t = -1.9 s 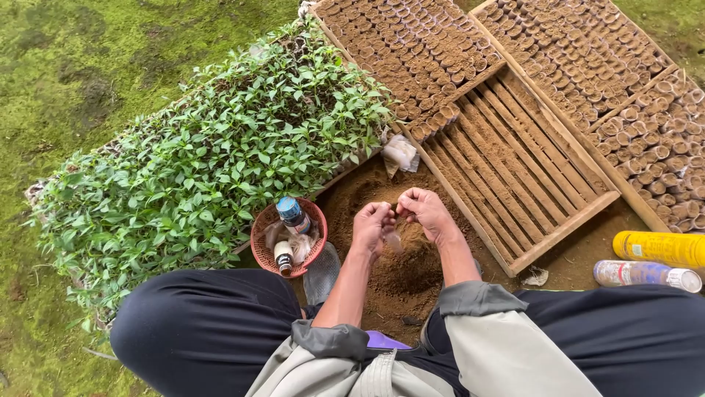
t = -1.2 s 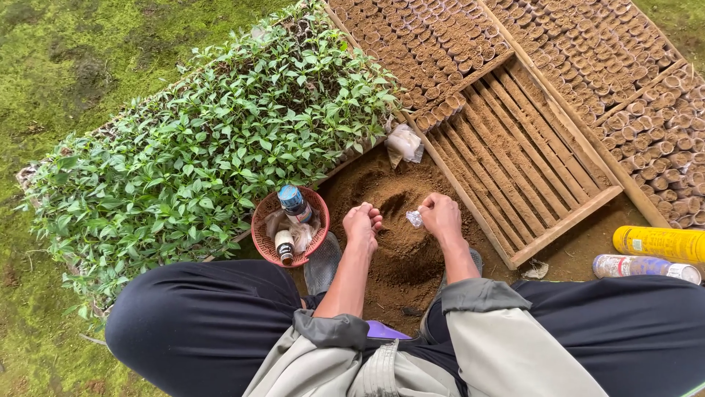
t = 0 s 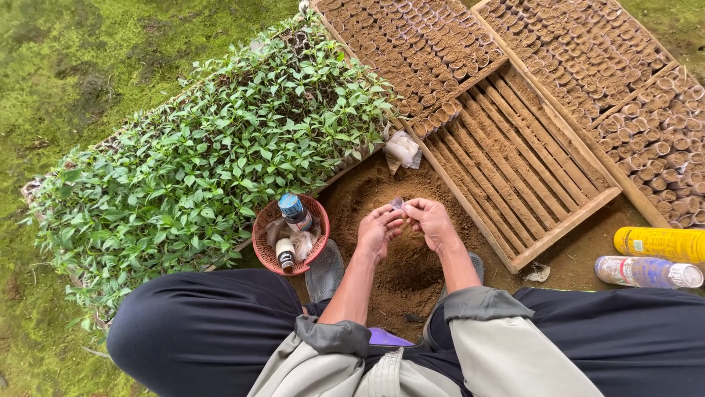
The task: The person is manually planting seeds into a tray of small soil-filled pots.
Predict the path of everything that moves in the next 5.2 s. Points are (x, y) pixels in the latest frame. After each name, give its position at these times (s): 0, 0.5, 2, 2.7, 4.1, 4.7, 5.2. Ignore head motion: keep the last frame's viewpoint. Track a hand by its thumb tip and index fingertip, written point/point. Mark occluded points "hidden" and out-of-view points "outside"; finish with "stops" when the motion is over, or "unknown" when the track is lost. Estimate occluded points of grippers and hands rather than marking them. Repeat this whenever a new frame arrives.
small clear plastic seedling bag: (398, 205) (402, 203) (405, 214) (407, 216) (415, 213) (408, 217) (413, 211)
left hand: (391, 211)/(391, 206) (396, 204)/(394, 204) (397, 210)/(396, 202) (400, 210)/(401, 202) (404, 214)/(408, 217) (404, 207)/(407, 205) (407, 213)/(404, 208)
right hand: (405, 206)/(403, 205) (409, 205)/(409, 208) (417, 213)/(421, 200) (411, 212)/(413, 209) (418, 215)/(425, 214) (404, 216)/(418, 216) (413, 220)/(423, 215)

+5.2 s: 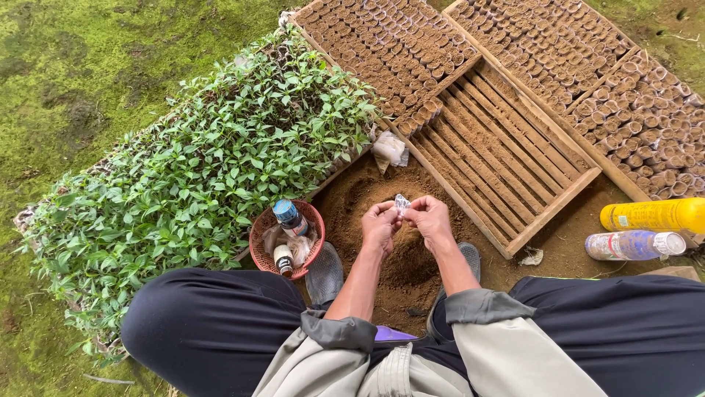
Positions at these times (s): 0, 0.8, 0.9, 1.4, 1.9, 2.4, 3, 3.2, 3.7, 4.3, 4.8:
small clear plastic seedling bag: (401, 205) (404, 219) (405, 215) (402, 215) (395, 213) (372, 211) (368, 208) (370, 206) (378, 206) (390, 196) (385, 197)
left hand: (396, 208)/(392, 204) (397, 205)/(398, 209) (398, 207)/(398, 207) (399, 208)/(398, 208) (390, 207)/(389, 210) (363, 208)/(365, 210) (357, 205)/(362, 207) (359, 204)/(364, 206) (369, 201)/(371, 203) (388, 213)/(382, 196) (384, 207)/(386, 207)
right hand: (402, 213)/(411, 207) (406, 214)/(408, 212) (401, 215)/(410, 213) (397, 219)/(410, 215) (399, 214)/(403, 213) (394, 208)/(397, 207) (389, 235)/(388, 235) (390, 232)/(385, 231) (387, 206)/(389, 202) (399, 202)/(399, 200) (390, 206)/(390, 203)

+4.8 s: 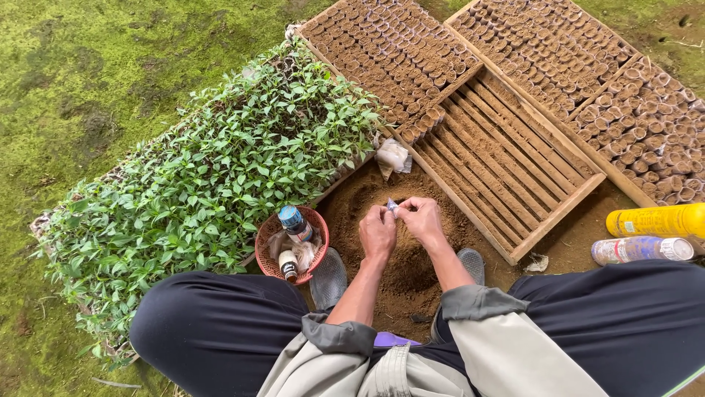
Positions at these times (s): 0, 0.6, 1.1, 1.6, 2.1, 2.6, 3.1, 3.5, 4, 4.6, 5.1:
small clear plastic seedling bag: (391, 205) (385, 214) (385, 212) (387, 214) (389, 216) (390, 221) (384, 218) (382, 214) (373, 215) (376, 216) (387, 213)
left hand: (390, 215)/(392, 215) (383, 219)/(385, 222) (389, 220)/(391, 222) (389, 220)/(391, 221) (389, 220)/(392, 220) (376, 217)/(379, 222) (377, 214)/(380, 209) (376, 212)/(373, 204) (362, 208)/(367, 202) (365, 208)/(371, 203) (376, 206)/(378, 201)
right hand: (396, 213)/(396, 211) (396, 211)/(395, 209) (397, 214)/(392, 209) (400, 216)/(389, 208) (403, 224)/(392, 219) (394, 219)/(393, 218) (392, 222)/(389, 220) (389, 224)/(386, 222) (388, 238)/(394, 227) (400, 215)/(401, 216) (388, 216)/(397, 214)

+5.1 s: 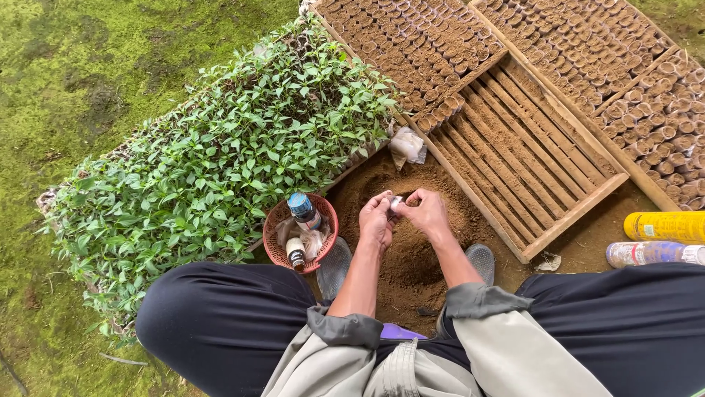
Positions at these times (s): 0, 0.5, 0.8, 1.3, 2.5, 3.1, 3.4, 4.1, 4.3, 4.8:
right hand: (395, 207)/(404, 205) (406, 203)/(411, 203) (412, 199)/(409, 194) (415, 201)/(406, 194) (402, 214)/(399, 214) (407, 206)/(398, 198) (406, 206)/(393, 201) (399, 231)/(400, 230) (406, 227)/(403, 222) (403, 195)/(399, 189)

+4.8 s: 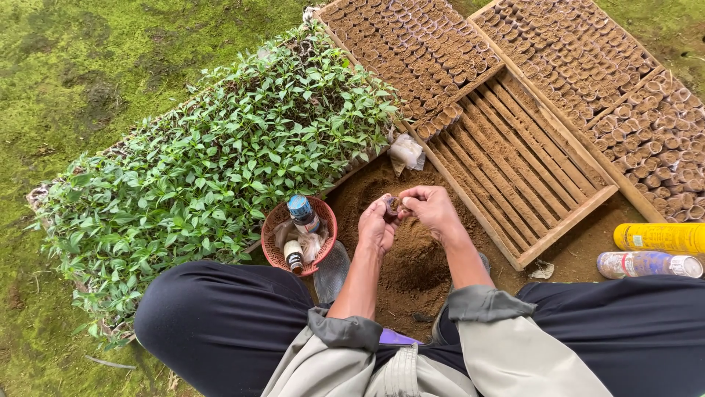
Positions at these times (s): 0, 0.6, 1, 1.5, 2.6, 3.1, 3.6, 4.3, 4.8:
right hand: (404, 201)/(400, 195) (407, 206)/(395, 201) (402, 214)/(399, 213) (407, 225)/(406, 218) (406, 191)/(401, 186) (402, 193)/(404, 185) (397, 198)/(399, 194) (396, 244)/(396, 238) (410, 199)/(408, 190)

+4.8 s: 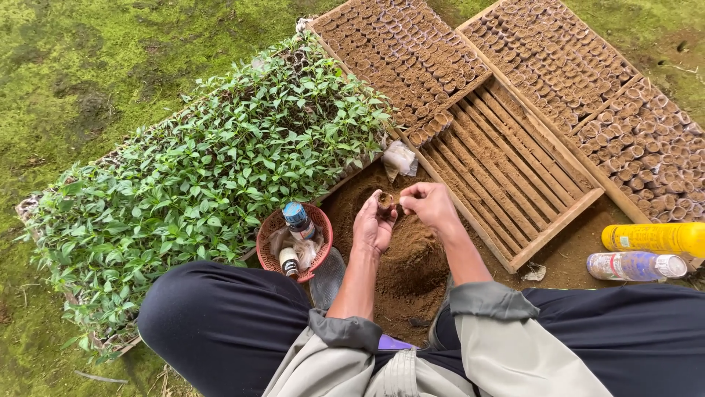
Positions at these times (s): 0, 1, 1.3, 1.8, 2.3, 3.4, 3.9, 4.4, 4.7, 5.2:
small clear plastic seedling bag: (384, 204) (380, 205) (382, 205) (385, 207) hidden (389, 204) (389, 194) (368, 198) stops
left hand: (372, 198)/(377, 192) (370, 195)/(374, 188) (372, 193)/(377, 187) (375, 195)/(382, 189) (391, 200)/(399, 194) (382, 195)/(390, 191) (377, 190)/(386, 186) (353, 194)/(362, 187) stops
right hand: (404, 205)/(401, 197) (378, 198)/(378, 196) (381, 198)/(380, 195) (380, 205)/(382, 205) (404, 200)/(399, 204) (388, 200)/(387, 200) (388, 193)/(386, 190) (382, 227)/(388, 218) (381, 233)/(384, 228) (386, 239)/(382, 239)

